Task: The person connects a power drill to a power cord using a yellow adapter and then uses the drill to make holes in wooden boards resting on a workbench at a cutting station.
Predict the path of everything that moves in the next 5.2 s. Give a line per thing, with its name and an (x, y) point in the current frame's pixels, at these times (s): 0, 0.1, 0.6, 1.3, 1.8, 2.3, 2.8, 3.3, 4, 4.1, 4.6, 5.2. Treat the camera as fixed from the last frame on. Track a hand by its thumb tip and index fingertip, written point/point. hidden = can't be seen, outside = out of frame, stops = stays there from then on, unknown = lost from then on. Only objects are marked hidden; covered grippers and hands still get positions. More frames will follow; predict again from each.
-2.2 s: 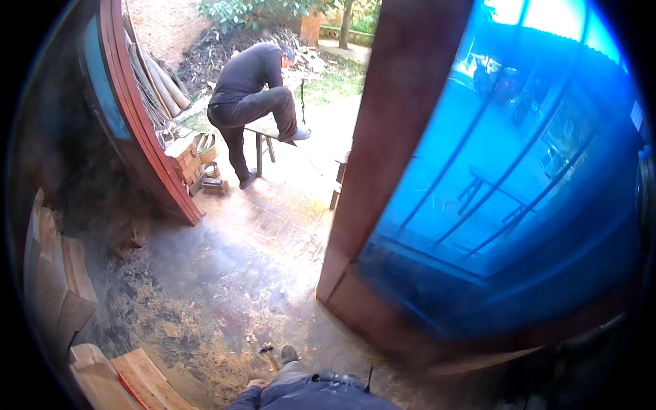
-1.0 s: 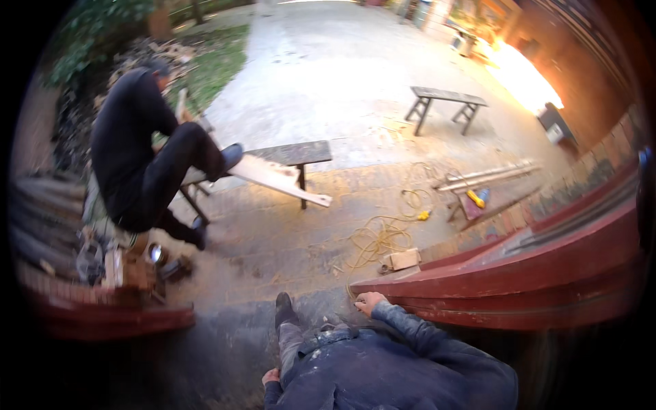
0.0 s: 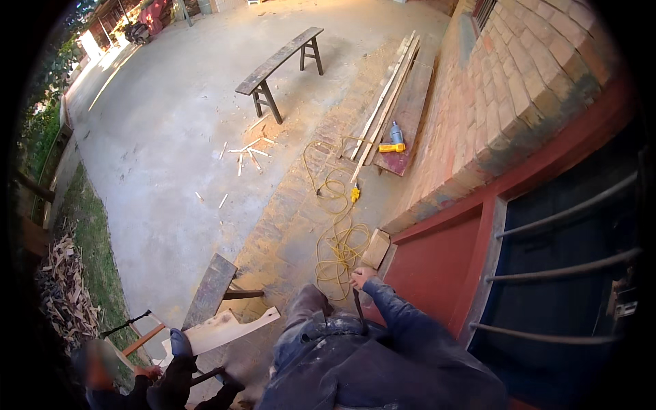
yellow socket adapter on extension cord: (355, 193) (355, 193) (355, 193) (355, 193) (355, 193) (355, 193) (355, 193) (361, 191) (330, 176) (325, 168) (316, 133) (317, 111)
dark power plug on yellow cord: hidden hidden hidden hidden hidden (372, 182) (372, 182) (372, 182) (344, 168) (344, 163) (349, 126) (351, 94)
left hand: (277, 354)/(276, 355) (278, 337)/(277, 339) (254, 250)/(254, 253) (234, 189)/(234, 193) (285, 135)/(282, 138) (304, 141)/(302, 141) (321, 161)/(319, 161) (346, 169)/(354, 167) (327, 162)/(328, 166) (320, 151)/(320, 154) (325, 120)/(328, 126) (326, 97)/(330, 103)
right hand: (350, 272)/(350, 275) (375, 264)/(373, 267) (393, 268)/(391, 270) (344, 220)/(341, 224) (314, 230)/(311, 232) (293, 200)/(290, 201) (346, 198)/(347, 199) (357, 197)/(362, 199) (327, 181)/(331, 184) (321, 169)/(324, 173) (315, 131)/(313, 137) (315, 112)/(315, 117)

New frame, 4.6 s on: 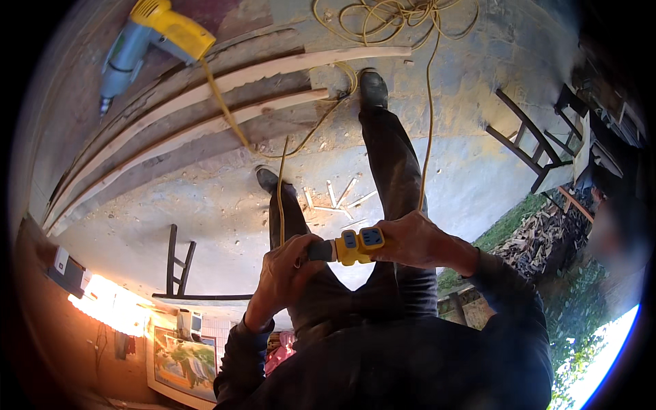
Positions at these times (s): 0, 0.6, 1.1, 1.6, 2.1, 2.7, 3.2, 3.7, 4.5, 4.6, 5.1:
yellow socket adapter on extension cord: (358, 244) (349, 346) (363, 372) (375, 372) (369, 360) (373, 366) (373, 362) (376, 366) (509, 229) (526, 206) (396, 237)
dark power plug on yellow cord: (321, 250) (292, 395) outside outside outside outside (357, 407) (367, 405) (513, 197) (533, 173) (398, 214)
left hand: (319, 263)/(317, 239) (306, 337)/(302, 317) (308, 353)/(294, 333) (320, 366)/(309, 349) (326, 361)/(313, 354) (341, 361)/(334, 353) (348, 359)/(346, 351) (359, 363)/(356, 357) (276, 308)/(258, 295) (283, 303)/(268, 290) (303, 296)/(294, 286)
right hand: (372, 262)/(375, 243) (374, 327)/(370, 308) (382, 354)/(378, 324) (385, 342)/(393, 332) (386, 335)/(389, 327) (391, 342)/(395, 334) (388, 340)/(389, 334) (387, 350)/(391, 343) (518, 230)/(524, 225) (537, 207)/(539, 208) (405, 242)/(428, 235)

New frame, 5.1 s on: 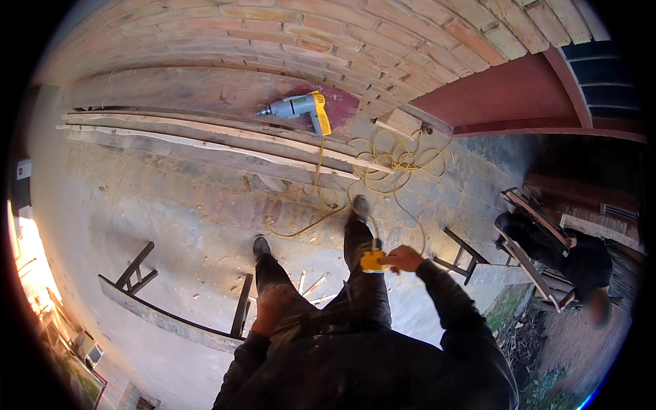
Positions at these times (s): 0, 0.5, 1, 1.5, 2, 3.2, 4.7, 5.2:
blue and yellow power drill: (301, 107) (301, 107) (301, 107) (301, 107) (306, 101) (41, 277) (32, 145) (41, 132)
yellow socket adapter on extension cord: (373, 260) (254, 258) (247, 257) (275, 233) stops
dark power plug on yellow cord: (377, 244) (261, 253) (273, 241) (280, 234) (276, 204) hidden hidden hidden
left hand: (294, 299)/(289, 290) (255, 280)/(270, 275) (254, 256)/(259, 259) (271, 237)/(271, 239) (269, 241)/(272, 242) (174, 294)/(181, 291) (50, 189)/(54, 189) (62, 146)/(65, 147)
right hand: (379, 263)/(391, 269) (254, 273)/(257, 275) (254, 264)/(258, 255) (338, 118)/(344, 114) (320, 118)/(326, 116) (81, 303)/(80, 272) (36, 161)/(39, 153) (42, 152)/(45, 151)

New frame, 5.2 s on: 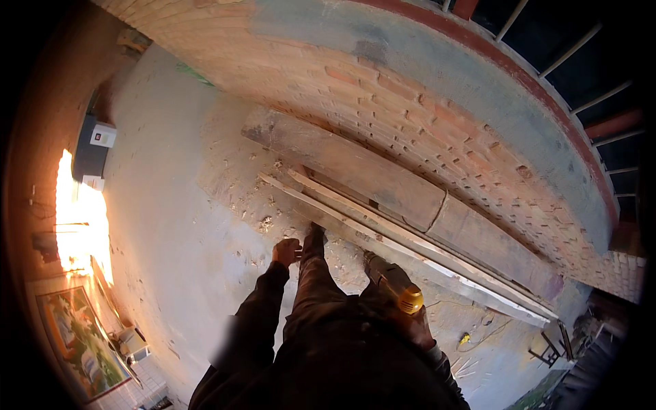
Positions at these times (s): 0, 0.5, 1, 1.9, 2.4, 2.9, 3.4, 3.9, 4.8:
blue and yellow power drill: (396, 286) (352, 279) (350, 278) (355, 281) (326, 261) (287, 240) (262, 234) (257, 208) (268, 197)
long pale wooden strip: (415, 255) (387, 239) (426, 248) (421, 254) (395, 241) (386, 240) (381, 237) (382, 237) (363, 221)
left hand: (296, 240)/(299, 241) (275, 193)/(276, 200) (278, 186)/(277, 190) (297, 197)/(291, 200) (292, 196)/(294, 202) (293, 202)/(295, 202) (297, 204)/(299, 205) (299, 201)/(299, 201) (288, 200)/(289, 201)
right hand: (389, 315)/(389, 310) (343, 310)/(345, 301) (341, 305)/(341, 299) (343, 304)/(344, 297) (316, 293)/(319, 284) (278, 266)/(280, 263) (254, 264)/(267, 261) (255, 229)/(268, 227) (268, 218)/(274, 215)

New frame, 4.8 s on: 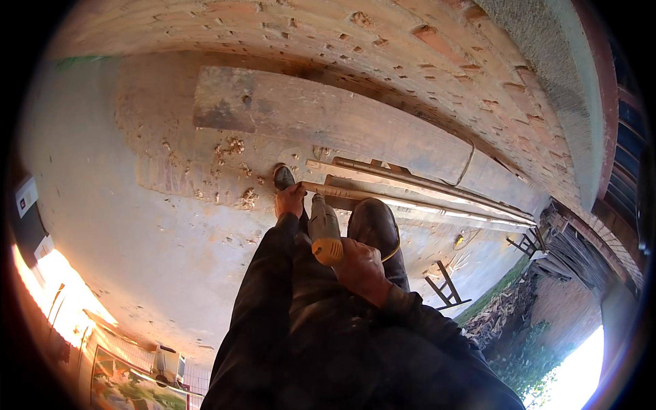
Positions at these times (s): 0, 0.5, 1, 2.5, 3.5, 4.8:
blue and yellow power drill: (325, 233) (323, 233) (320, 234) (321, 235) (322, 233) (315, 223)
left hand: (302, 185)/(300, 182) (303, 186)/(299, 182) (303, 186)/(300, 182) (298, 218)/(328, 219) (327, 248)/(319, 230) (224, 266)/(225, 265)
right hand: (336, 258)/(342, 251) (335, 257)/(340, 252) (333, 257)/(338, 253) (332, 258)/(339, 251) (324, 260)/(338, 250) (318, 241)/(321, 239)

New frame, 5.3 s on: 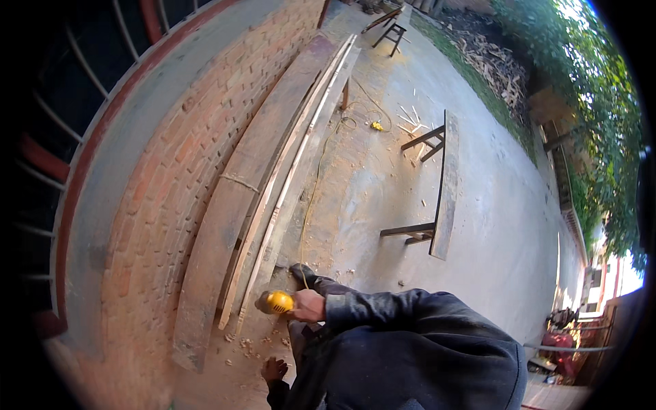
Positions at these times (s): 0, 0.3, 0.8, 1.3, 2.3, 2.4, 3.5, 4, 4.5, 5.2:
blue and yellow power drill: (275, 302) (350, 246) (388, 198) (408, 152) (376, 138) (376, 137) (380, 131) (379, 133) (373, 141) (390, 125)
left hand: (269, 358)/(274, 358) (253, 324)/(257, 327) (275, 250)/(274, 252) (327, 142)/(320, 139) (372, 126)/(379, 120) (372, 127)/(379, 120) (370, 130)/(378, 123) (373, 129)/(379, 122) (367, 142)/(360, 141) (363, 133)/(368, 149)
right hand: (284, 318)/(290, 312) (342, 261)/(338, 262) (386, 201)/(381, 207) (405, 153)/(403, 158) (379, 138)/(380, 143) (380, 137)/(381, 141) (385, 132)/(385, 135) (383, 133)/(385, 137) (374, 143)/(376, 149) (402, 131)/(397, 132)

